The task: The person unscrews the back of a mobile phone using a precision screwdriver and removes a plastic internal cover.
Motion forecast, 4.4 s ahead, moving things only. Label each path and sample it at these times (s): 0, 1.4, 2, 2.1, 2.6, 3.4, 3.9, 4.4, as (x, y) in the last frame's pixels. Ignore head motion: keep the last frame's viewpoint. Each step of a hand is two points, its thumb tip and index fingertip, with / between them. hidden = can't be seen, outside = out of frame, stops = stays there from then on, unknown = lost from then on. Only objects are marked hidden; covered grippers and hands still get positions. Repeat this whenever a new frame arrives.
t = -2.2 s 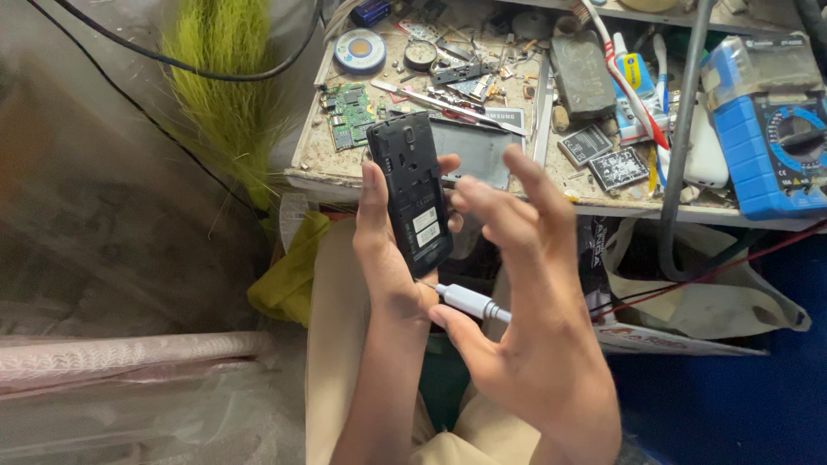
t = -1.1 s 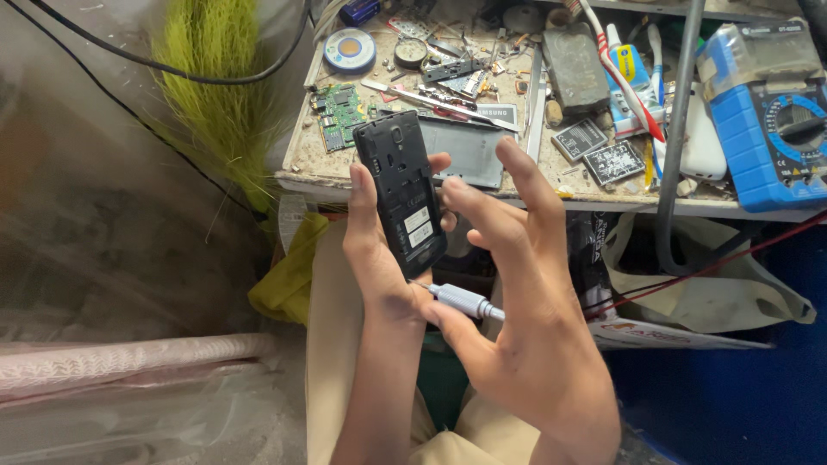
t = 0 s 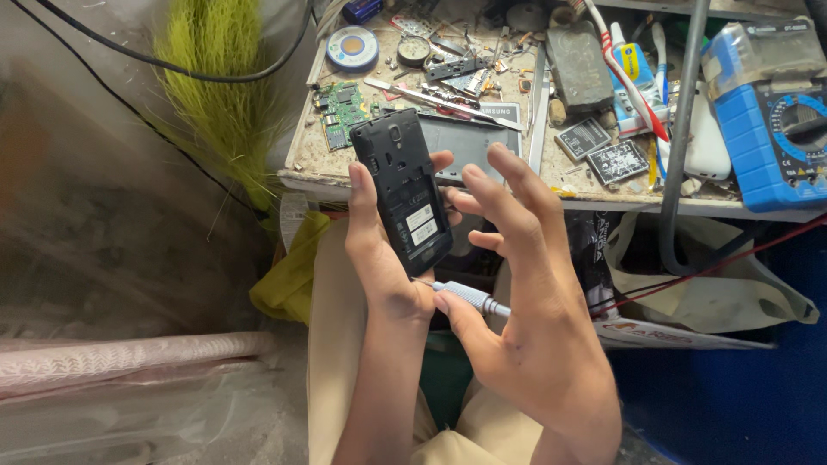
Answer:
silver precision screwdriver: (470, 297) (461, 302) (481, 296) (469, 300) (484, 302) (484, 285) (486, 293) (482, 296)
right hand: (442, 297)/(473, 174) (427, 305)/(487, 169) (441, 287)/(490, 159) (438, 304)/(467, 173) (441, 294)/(457, 281) (472, 306)/(464, 266) (465, 309)/(467, 266) (460, 312)/(461, 275)

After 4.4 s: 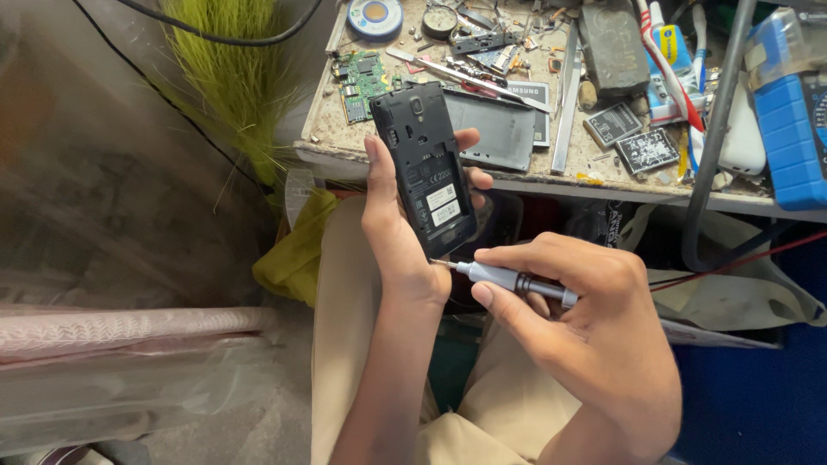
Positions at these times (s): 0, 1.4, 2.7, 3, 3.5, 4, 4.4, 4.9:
silver precision screwdriver: (507, 278) (501, 290) (493, 288) (486, 293) (490, 290) (486, 291) (478, 291) (486, 289)
right hand: (483, 293)/(486, 255) (466, 298)/(487, 284) (460, 295)/(472, 257) (467, 309)/(467, 267) (456, 292)/(462, 258) (468, 298)/(463, 261) (469, 304)/(459, 280) (452, 308)/(469, 269)

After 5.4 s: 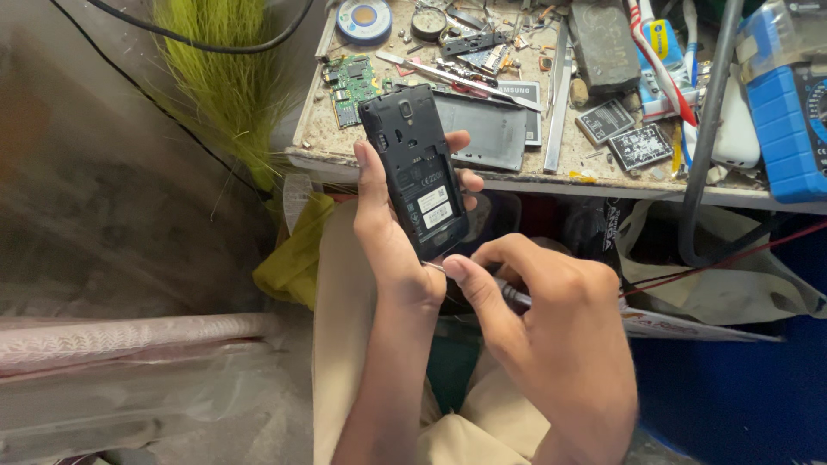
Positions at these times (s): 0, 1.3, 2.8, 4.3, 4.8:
black mobile phone with open back: (413, 172) (399, 179) (401, 185) stops
silver precision screwdriver: (507, 291) (486, 290) (503, 297) stops
left hand: (351, 150)/(428, 125) (336, 151)/(431, 156) stops
right hand: (456, 266)/(480, 262) (458, 294)/(475, 274) (470, 289)/(484, 279) (467, 303)/(473, 276) (467, 295)/(478, 275)

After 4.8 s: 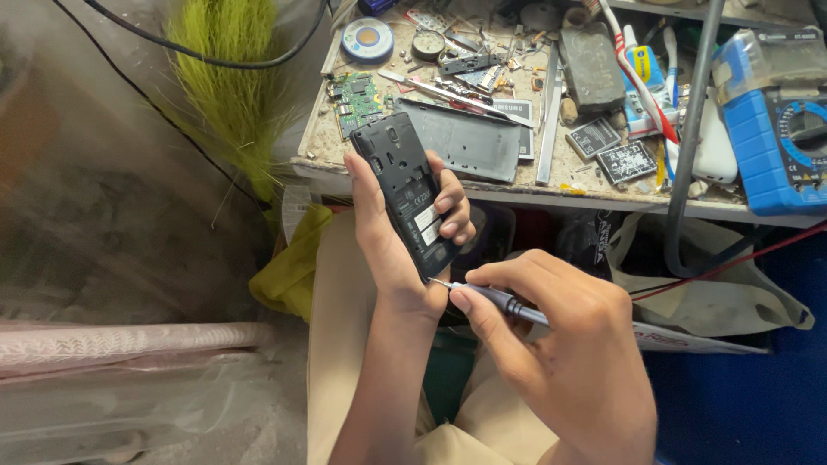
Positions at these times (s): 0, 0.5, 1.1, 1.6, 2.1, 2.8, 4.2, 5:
black mobile phone with open back: (407, 195) (405, 194) (404, 196) (399, 197) (345, 213) (328, 215) (416, 210) (418, 208)
silver precision screwdriver: (498, 301) (497, 299) (515, 296) (550, 220) (513, 149) (519, 116) (576, 270) (599, 272)
left hand: (341, 161)/(434, 166) (342, 160)/(435, 168) (338, 162)/(431, 168) (327, 167)/(425, 165) (263, 197)/(361, 168) (244, 207)/(341, 169) (343, 183)/(415, 150) (345, 177)/(412, 148)
right hand: (465, 300)/(476, 281) (466, 298)/(477, 279) (482, 296)/(490, 274) (552, 230)/(547, 197) (518, 155)/(510, 154) (506, 131)/(507, 120) (564, 266)/(575, 247) (587, 249)/(592, 259)

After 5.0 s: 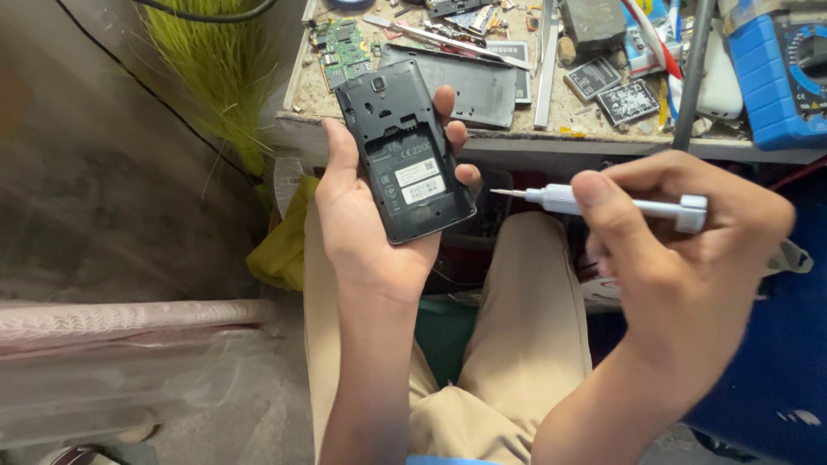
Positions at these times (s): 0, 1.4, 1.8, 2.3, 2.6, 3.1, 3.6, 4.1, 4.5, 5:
black mobile phone with open back: (406, 151) (389, 155) (388, 156) (387, 155) (387, 152) (386, 151) (394, 149) (403, 150) (411, 151) (411, 149)
silver precision screwdriver: (605, 203) (544, 217) (540, 217) (537, 220) (531, 220) (513, 223) (520, 217) (519, 222) (524, 229) (510, 230)
left hand: (324, 119)/(395, 82) (308, 130)/(385, 90) (309, 130)/(385, 93) (312, 130)/(384, 94) (316, 129)/(382, 93) (329, 129)/(392, 99) (335, 127)/(409, 99) (334, 125)/(415, 100) (342, 122)/(429, 99) (353, 124)/(434, 110)
right hand: (592, 177)/(597, 189) (523, 191)/(539, 205) (518, 192)/(534, 204) (517, 195)/(531, 201) (507, 193)/(525, 205) (488, 230)/(501, 200) (498, 218)/(504, 197) (495, 235)/(500, 200) (500, 238)/(504, 200) (493, 238)/(486, 214)

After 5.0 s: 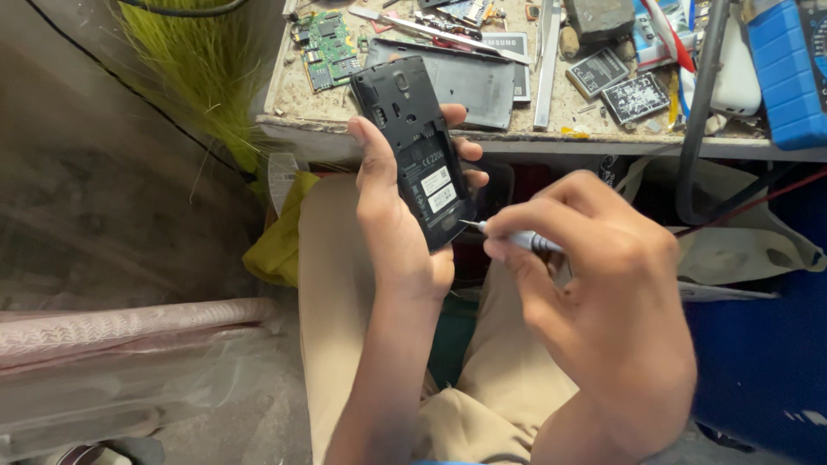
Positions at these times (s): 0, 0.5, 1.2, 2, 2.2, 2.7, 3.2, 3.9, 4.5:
silver precision screwdriver: (523, 239) (524, 236) (537, 228) (535, 230) (519, 230) (512, 230) (516, 231) stops
left hand: (350, 126)/(438, 107) (350, 123)/(435, 104) (357, 117)/(432, 99) (359, 120)/(430, 97) (361, 118)/(431, 95) (343, 117)/(416, 88) (339, 112)/(415, 81) stops
right hand: (505, 247)/(497, 221) (500, 207)/(520, 212) (501, 220)/(516, 202) (499, 222)/(513, 207) (489, 244)/(496, 203) (494, 241)/(489, 210) (487, 236)/(498, 214) (489, 230)/(504, 211) (490, 228)/(509, 214)

